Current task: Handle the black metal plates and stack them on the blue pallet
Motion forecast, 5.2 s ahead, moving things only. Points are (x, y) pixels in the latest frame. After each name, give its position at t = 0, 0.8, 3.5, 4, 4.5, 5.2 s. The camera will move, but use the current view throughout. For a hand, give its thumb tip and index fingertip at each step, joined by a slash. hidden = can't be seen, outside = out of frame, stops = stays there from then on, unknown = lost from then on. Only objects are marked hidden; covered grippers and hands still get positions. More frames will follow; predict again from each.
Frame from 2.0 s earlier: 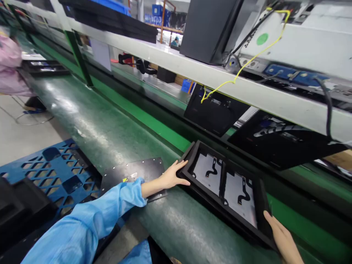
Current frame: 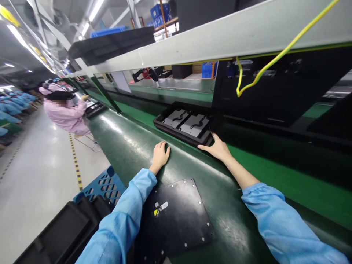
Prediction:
stack of black foam trays holding display panels: (186, 125) (149, 121) stops
black two-compartment foam tray: (52, 238) (52, 238) (52, 238) outside outside outside
left hand: (169, 147)/(167, 143) (170, 148)/(168, 143) outside (67, 251)/(60, 247) (57, 246)/(65, 235) unknown
right hand: (199, 145)/(211, 131) (203, 153)/(209, 145) unknown

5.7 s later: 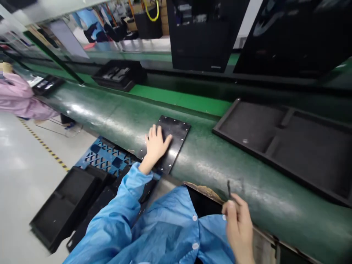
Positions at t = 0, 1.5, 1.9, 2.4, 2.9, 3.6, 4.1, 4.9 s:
black hinged metal plate with yellow sticker: (167, 143) (199, 167) (198, 167) (198, 167) (198, 167) (197, 166) (210, 170) (199, 159)
display panel with black front and silver back: hidden hidden hidden hidden hidden hidden (209, 174) (195, 163)
thin black pry tool: (229, 192) (217, 207) (216, 204) (216, 206) (213, 205) hidden hidden (195, 194)
left hand: (174, 137)/(165, 128) (216, 162)/(215, 150) (218, 162)/(213, 150) (218, 162)/(213, 150) (217, 162)/(213, 150) (196, 193)/(212, 174) (198, 158)/(205, 153) (211, 120)/(212, 121)
right hand: (231, 204)/(229, 196) (218, 214)/(210, 212) (217, 212)/(208, 211) (215, 213)/(208, 217) (213, 210)/(205, 212) (219, 212)/(217, 221) (225, 213)/(224, 219) (202, 172)/(199, 172)

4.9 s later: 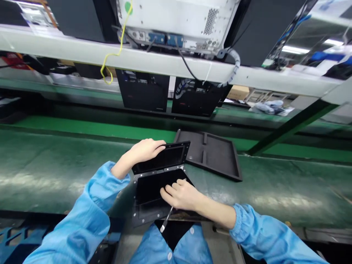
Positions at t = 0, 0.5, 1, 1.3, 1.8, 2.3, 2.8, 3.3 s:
black hinged metal plate with yellow sticker: (162, 181) (158, 182) (159, 185) (162, 190) (163, 184) (163, 185) (164, 186) (164, 190)
display panel with black front and silver back: (159, 187) (233, 158) (220, 155) stops
thin black pry tool: (167, 219) (246, 146) (237, 135) (217, 154) (210, 179) (192, 183) (196, 174) (199, 177)
left hand: (163, 147)/(165, 147) (163, 146)/(164, 147) (164, 152)/(164, 153) (167, 172)/(170, 169) (174, 209)/(178, 203) (139, 196)/(132, 185) (136, 197)/(132, 185) (135, 198)/(133, 186)
right hand: (167, 192)/(164, 194) (238, 151)/(239, 155) (233, 140)/(236, 140) (215, 157)/(215, 154) (206, 180)/(206, 180) (191, 185)/(191, 183) (190, 180)/(188, 178) (193, 184)/(191, 182)

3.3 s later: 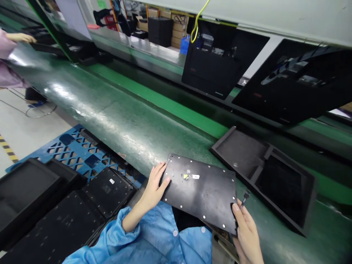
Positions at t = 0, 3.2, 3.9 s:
black hinged metal plate with yellow sticker: (200, 191) (106, 186) (105, 187)
thin black pry tool: (244, 200) (173, 195) (174, 197)
left hand: (167, 177)/(168, 165) (115, 193)/(123, 192) (139, 192)/(136, 182)
right hand: (233, 203)/(227, 197) (164, 204)/(168, 197) (165, 205)/(169, 198)

